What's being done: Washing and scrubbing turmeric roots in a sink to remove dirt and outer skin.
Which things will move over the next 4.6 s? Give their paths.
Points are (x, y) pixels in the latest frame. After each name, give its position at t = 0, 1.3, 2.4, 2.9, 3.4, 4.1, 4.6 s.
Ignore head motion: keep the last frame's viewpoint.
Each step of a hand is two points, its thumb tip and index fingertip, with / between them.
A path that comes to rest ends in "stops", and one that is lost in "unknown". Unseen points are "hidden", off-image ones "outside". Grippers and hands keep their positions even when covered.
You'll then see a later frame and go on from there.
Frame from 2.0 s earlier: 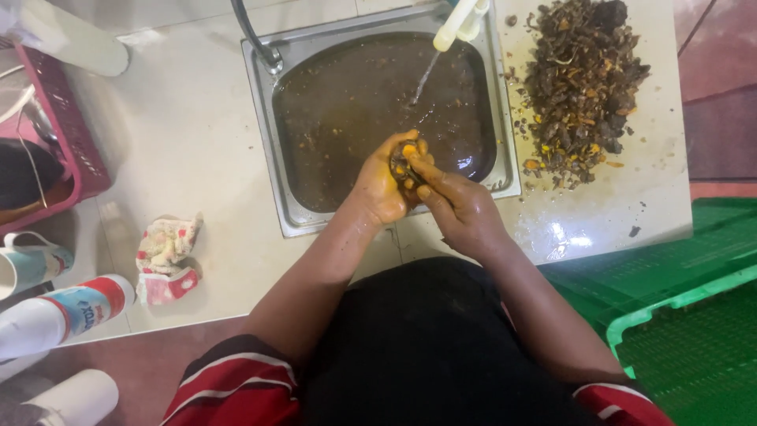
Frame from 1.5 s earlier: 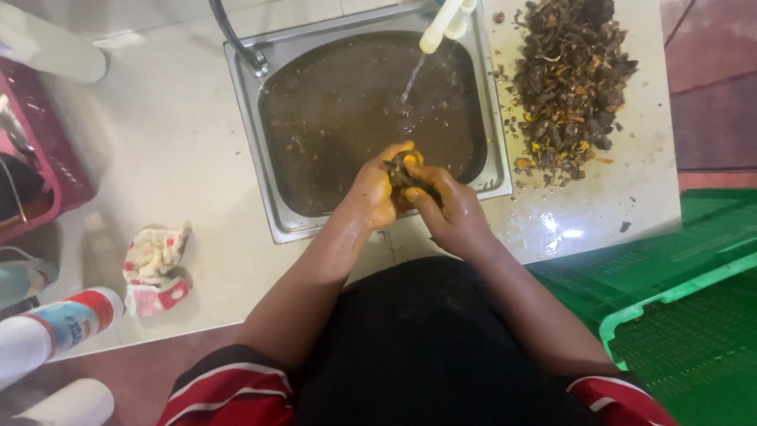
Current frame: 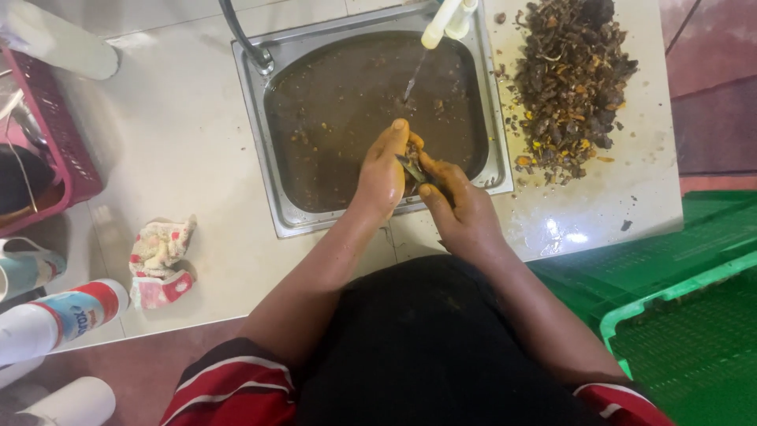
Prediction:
small dark-handled knife: (423, 179) (441, 167) hidden (463, 188) (440, 171) (435, 184) (436, 179)
left hand: (401, 123)/(421, 145) (418, 126)/(425, 155) (400, 130)/(414, 151) (414, 123)/(424, 150) (407, 118)/(422, 143) (419, 138)/(432, 147) (413, 136)/(427, 157)
right hand: (425, 190)/(425, 164) (444, 165)/(442, 141) (463, 167)/(462, 133) (449, 157)/(436, 154) (445, 177)/(433, 140) (436, 189)/(432, 146) (435, 187)/(431, 148)

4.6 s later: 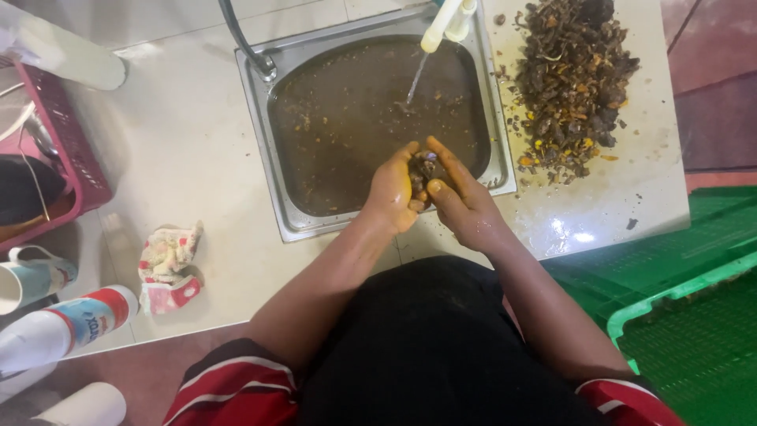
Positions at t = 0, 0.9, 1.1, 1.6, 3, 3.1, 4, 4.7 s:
turmeric root: (422, 170) (412, 171) (410, 172) (409, 170) (417, 176) (419, 174) (403, 175) (392, 167)
small dark-handled knife: (438, 181) (428, 172) (428, 173) (522, 193) (425, 188) (425, 184) (409, 180) hidden
left hand: (414, 138)/(428, 159) (412, 133)/(420, 151) (412, 138)/(424, 153) (404, 130)/(420, 156) (413, 151)/(418, 169) (412, 150)/(420, 163) (392, 154)/(404, 164) (382, 130)/(404, 150)
right hand: (437, 189)/(432, 150) (427, 182)/(420, 144) (426, 181)/(421, 147) (520, 138)/(528, 95) (428, 194)/(421, 155) (429, 192)/(422, 155) (411, 187)/(401, 158) (431, 177)/(427, 143)

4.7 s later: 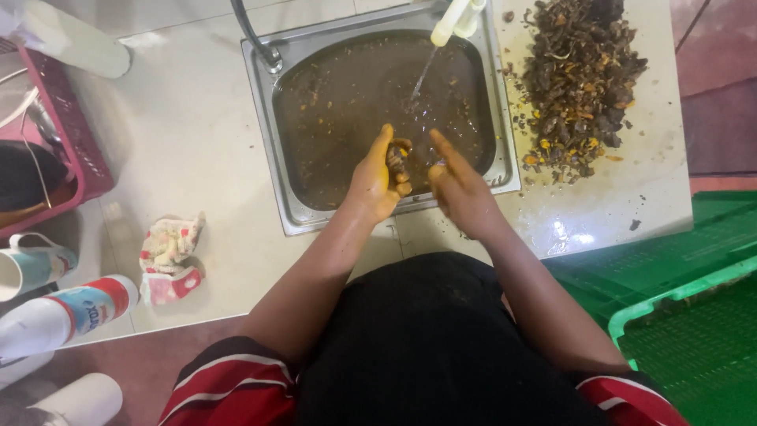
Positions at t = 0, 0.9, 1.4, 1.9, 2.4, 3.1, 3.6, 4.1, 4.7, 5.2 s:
turmeric root: (396, 162) (411, 174) (403, 151) (417, 155) (417, 158) (420, 159) (421, 160) (425, 160) (425, 159) (421, 164)
small dark-handled knife: hidden (422, 174) (534, 206) (442, 154) (439, 160) (439, 161) (437, 172) (434, 171) (454, 167) (437, 165)
left hand: (387, 125)/(409, 146) (402, 144)/(418, 158) (389, 117)/(416, 136) (415, 121)/(425, 142) (411, 125)/(424, 144) (414, 122)/(429, 149) (422, 134)/(428, 153) (428, 125)/(424, 144) (432, 133)/(436, 149) (431, 136)/(430, 151)
right hand: (437, 172)/(432, 138) (420, 178)/(418, 158) (541, 152)/(560, 125) (413, 178)/(445, 171) (412, 178)/(444, 165) (416, 182)/(441, 166) (422, 178)/(440, 173) (431, 171)/(445, 172) (424, 180)/(454, 167) (418, 180)/(443, 166)

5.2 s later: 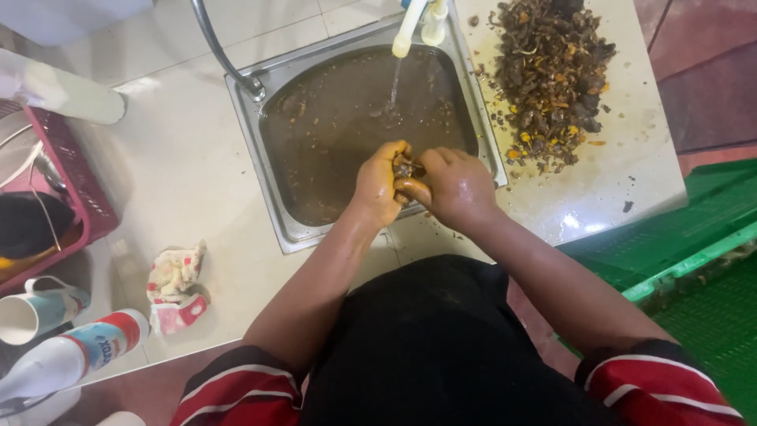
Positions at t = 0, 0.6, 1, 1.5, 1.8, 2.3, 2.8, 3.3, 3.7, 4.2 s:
turmeric root: (403, 169) (403, 168) (402, 170) (413, 165) (414, 166) (415, 163) (407, 164) (399, 157) (407, 154) (409, 152)
small dark-handled knife: (418, 168) (414, 178) (413, 178) (429, 167) (431, 163) (434, 171) (434, 165) (429, 159) (426, 154) (418, 172)
left hand: (409, 141)/(410, 155) (402, 144)/(403, 160) (399, 135)/(408, 157) (404, 145)/(417, 155) (403, 140)/(416, 155) (413, 129)/(418, 162) (410, 131)/(406, 159) (398, 142)/(412, 141) (406, 128)/(419, 138) (397, 120)/(413, 137)
right hand: (400, 184)/(423, 169) (401, 183)/(422, 178) (405, 181)/(425, 179) (410, 180)/(432, 171) (407, 183)/(432, 167) (414, 179)/(437, 169) (427, 166)/(437, 166) (483, 142)/(511, 134) (408, 173)/(434, 165) (409, 176)/(430, 176)

